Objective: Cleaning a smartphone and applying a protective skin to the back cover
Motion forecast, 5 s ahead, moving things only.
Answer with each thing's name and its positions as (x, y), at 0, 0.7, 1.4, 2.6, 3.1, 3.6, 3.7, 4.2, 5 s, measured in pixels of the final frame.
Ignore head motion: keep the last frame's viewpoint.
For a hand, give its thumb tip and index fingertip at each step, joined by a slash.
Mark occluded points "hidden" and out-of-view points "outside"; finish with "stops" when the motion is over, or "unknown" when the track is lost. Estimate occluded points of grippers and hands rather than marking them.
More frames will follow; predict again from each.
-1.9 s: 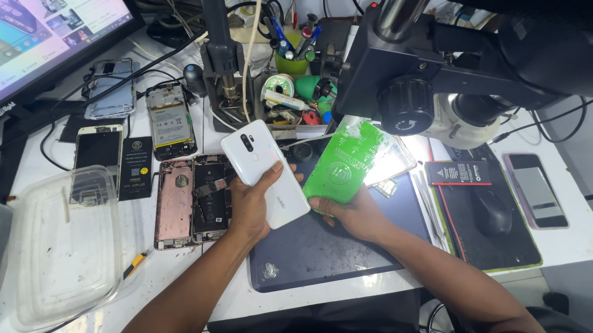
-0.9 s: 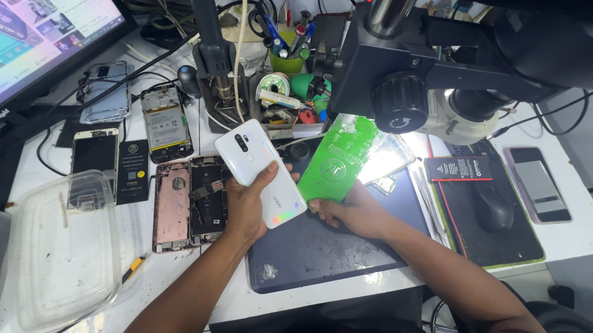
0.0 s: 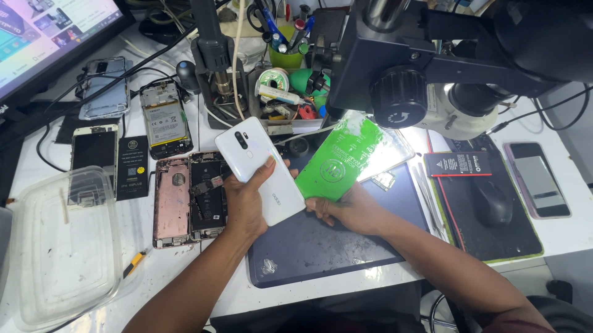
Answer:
white Oppo smartphone: (260, 171) (252, 168) (262, 176) (270, 180) (280, 183) (281, 185) stops
green plastic film sheet: (339, 162) (341, 164) (336, 161) (344, 185) (355, 201) (353, 204) (351, 203) (353, 209) (354, 210)
left hand: (274, 159)/(277, 157) (268, 154)/(269, 153) (279, 169)/(278, 162) (287, 169)/(283, 167) (296, 175)/(297, 174) (297, 179)/(303, 179) (295, 179)/(301, 177) (297, 180)/(303, 180) (293, 184)/(298, 173)
right hand: (304, 200)/(308, 206) (335, 174)/(346, 193) (315, 205)/(313, 199) (371, 201)/(376, 203) (383, 150)/(389, 151) (362, 137)/(354, 130) (374, 138)/(366, 133) (384, 146)/(394, 155) (544, 89)/(540, 87)

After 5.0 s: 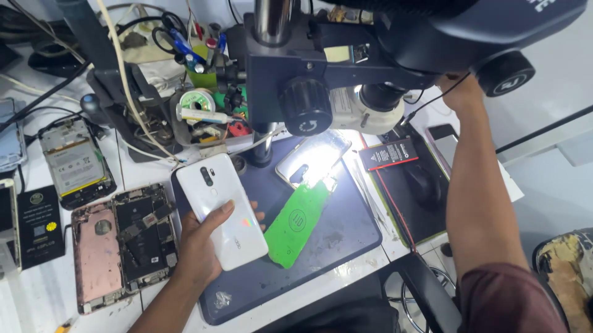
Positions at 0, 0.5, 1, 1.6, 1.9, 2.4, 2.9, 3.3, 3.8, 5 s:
white Oppo smartphone: (222, 211) (221, 212) (202, 207) (215, 208) (216, 207) (208, 226) (202, 217) (201, 223) (211, 233) (213, 228)
green plastic film sheet: (299, 219) (297, 220) (277, 213) (308, 200) (317, 203) (317, 202) (314, 190) (322, 192) (310, 207) (309, 204)
left hand: (232, 206)/(238, 193) (232, 208)/(237, 194) (209, 204)/(221, 189) (192, 199)/(228, 188) (161, 199)/(228, 180) (155, 235)/(223, 199) (142, 228)/(216, 188) (148, 238)/(211, 192) (162, 238)/(222, 206) (169, 228)/(223, 204)
right hand: (445, 78)/(443, 76) (441, 98)/(430, 83) (415, 136)/(415, 155) (279, 249)/(279, 245) (280, 247)/(282, 248) (281, 242)/(285, 248) (280, 240)/(269, 219) (277, 240)/(273, 231) (272, 244)/(274, 247) (275, 247)/(274, 248)

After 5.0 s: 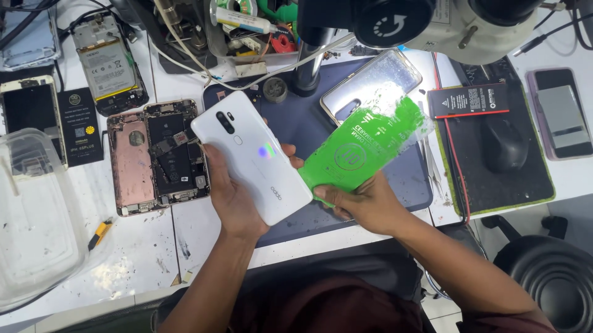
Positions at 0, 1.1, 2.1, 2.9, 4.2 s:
white Oppo smartphone: (252, 157) (249, 156) (243, 152) stops
green plastic film sheet: (365, 148) (375, 154) (378, 157) (374, 163) (369, 165)
left hand: (205, 149)/(265, 131) (204, 150)/(262, 133) (196, 150)/(256, 124) (196, 156)/(257, 132) (193, 159)/(253, 130)
right hand: (317, 190)/(315, 190) (320, 193)/(325, 200) (316, 187)/(321, 197) (312, 194)/(315, 200) (308, 196)/(312, 204)

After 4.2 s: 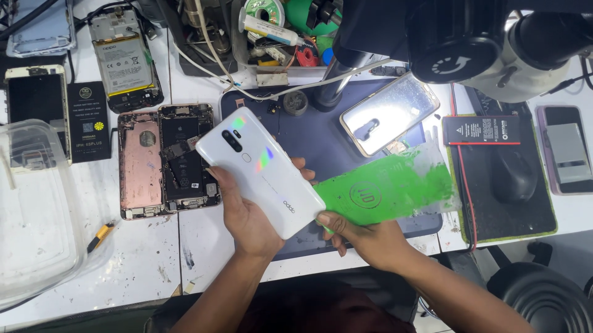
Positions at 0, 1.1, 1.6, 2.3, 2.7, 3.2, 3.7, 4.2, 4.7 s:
green plastic film sheet: (385, 190) (383, 197) (376, 191) (351, 199) (364, 188) (364, 193) (359, 191) stops
left hand: (213, 173)/(275, 147) (212, 176)/(274, 145) (222, 165)/(286, 147) (222, 164)/(287, 148) (218, 168)/(282, 145) (215, 173)/(281, 149) stops
right hand: (321, 216)/(324, 223) (317, 221)/(317, 231) (325, 241)/(332, 242) (317, 240)/(325, 240) (320, 221)/(333, 233) (314, 225)/(324, 236) (315, 228)/(325, 230) (312, 223)/(312, 230) (314, 229)/(321, 232)

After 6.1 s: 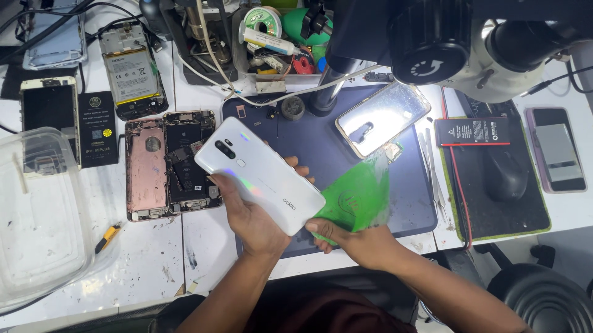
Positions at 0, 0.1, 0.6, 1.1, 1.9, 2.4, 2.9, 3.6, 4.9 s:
green plastic film sheet: (355, 198) (352, 195) (365, 192) (348, 195) (371, 192) (357, 192) (346, 188) (341, 190) (323, 204)
left hand: (214, 180)/(274, 153) (214, 179)/(274, 152) (213, 181)/(271, 152) (215, 175)/(273, 149) (212, 181)/(267, 148) (217, 174)/(273, 145) (218, 171)/(276, 144) (218, 178)/(266, 143) (223, 179)/(269, 143)
right hand: (307, 224)/(312, 234) (308, 225)/(315, 235) (311, 211)/(317, 232) (307, 230)/(317, 240) (312, 209)/(317, 223) (310, 229)/(318, 238) (307, 230)/(312, 238) (306, 225)/(311, 232) (301, 239)/(309, 242)

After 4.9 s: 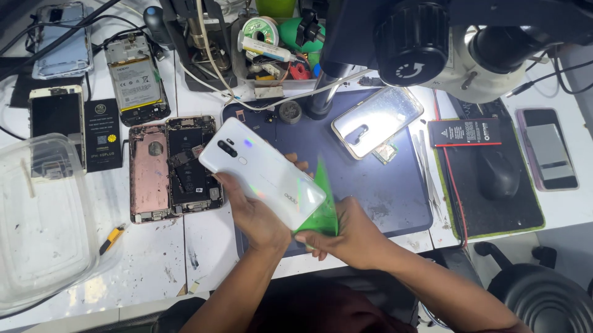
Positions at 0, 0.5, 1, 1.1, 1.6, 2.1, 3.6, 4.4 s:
white Oppo smartphone: (262, 173) (272, 162) (289, 184) (292, 187) (294, 189) (297, 189) stops
green plastic film sheet: (322, 203) (351, 173) (361, 158) (359, 160) (361, 162) (358, 162) (361, 153) (358, 155)
left hand: (224, 180)/(268, 145) (203, 163)/(244, 123) (274, 197)/(263, 166) (282, 205)/(266, 170) (310, 217)/(288, 167) (326, 214)/(297, 163) stops
right hand: (300, 238)/(308, 241) (320, 218)/(322, 220) (351, 202)/(351, 200) (353, 203)/(354, 202) (356, 206)/(360, 206) (356, 203)/(361, 204) (348, 199)/(354, 204) (350, 198)/(358, 208)

